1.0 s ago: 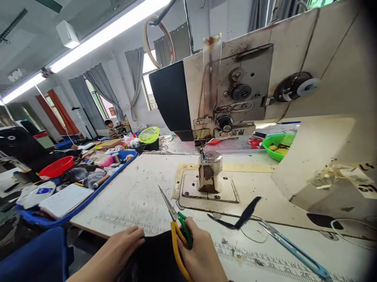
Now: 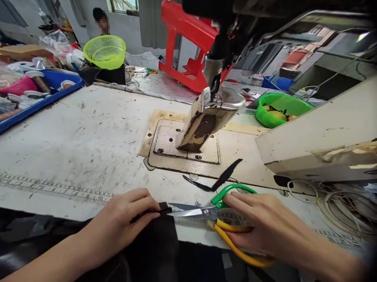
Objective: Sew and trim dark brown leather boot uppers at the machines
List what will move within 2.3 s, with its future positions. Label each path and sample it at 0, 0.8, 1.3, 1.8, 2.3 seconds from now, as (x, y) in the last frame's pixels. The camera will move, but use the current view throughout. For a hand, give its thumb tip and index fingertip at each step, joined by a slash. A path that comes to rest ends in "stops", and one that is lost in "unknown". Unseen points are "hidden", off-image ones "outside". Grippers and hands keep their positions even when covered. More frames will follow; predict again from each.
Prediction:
scissors with green and yellow handles: (211, 213) (194, 208) (185, 207) (172, 206) (162, 206)
dark brown leather boot upper: (144, 255) (136, 264) (121, 278) outside outside
left hand: (154, 211)/(161, 213) (153, 201)/(156, 211) (155, 199)/(154, 204) (150, 184)/(149, 189) (135, 168)/(136, 171)
right hand: (228, 221)/(239, 222) (209, 213)/(220, 210) (205, 214)/(214, 213) (187, 212)/(197, 207) (176, 214)/(185, 207)

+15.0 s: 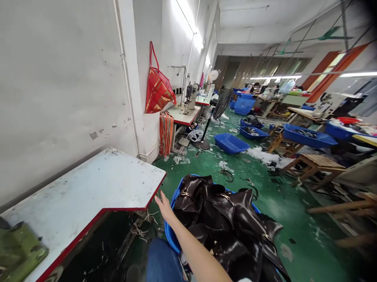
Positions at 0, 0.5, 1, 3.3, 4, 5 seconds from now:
dark brown leather boot upper: (191, 196) (194, 212) outside outside outside outside
right hand: (156, 197)/(159, 192) (194, 186)/(195, 180) (179, 273)/(170, 249) outside outside outside

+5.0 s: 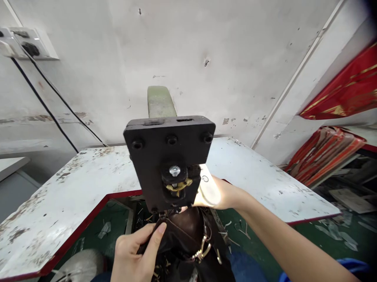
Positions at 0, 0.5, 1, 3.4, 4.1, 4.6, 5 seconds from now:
dark brown leather boot upper: (186, 244) (169, 252) (160, 262) hidden hidden (109, 158) (109, 158)
dark brown leather boot upper: hidden hidden hidden hidden outside (187, 258) (175, 252)
left hand: (165, 225)/(164, 244) (152, 224)/(149, 238) (160, 237)/(153, 234) unknown
right hand: (181, 211)/(189, 208) (187, 216)/(190, 213) (157, 226)/(159, 208) outside outside (196, 237)/(204, 252) (187, 237)/(191, 256)

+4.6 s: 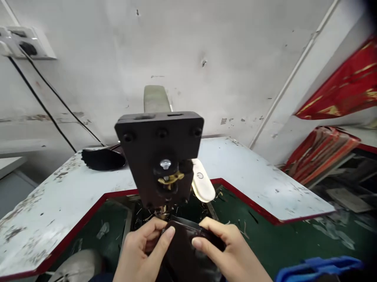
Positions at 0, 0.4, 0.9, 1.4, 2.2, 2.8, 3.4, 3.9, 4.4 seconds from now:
dark brown leather boot upper: (183, 255) (171, 249) (180, 245) (165, 248) (164, 248) (167, 247) (180, 246) (186, 240) (180, 246)
left hand: (178, 228)/(174, 239) (168, 219)/(159, 236) (165, 218)/(155, 238) (142, 218)/(138, 231) (152, 217)/(151, 238) (142, 222)/(139, 244) (167, 222)/(151, 247) (164, 220)/(158, 249) (160, 222)/(156, 242)
right hand: (192, 233)/(199, 248) (183, 234)/(187, 253) (182, 220)/(187, 229) (160, 220)/(162, 205) (184, 225)/(193, 218) (173, 225)/(181, 218) unknown

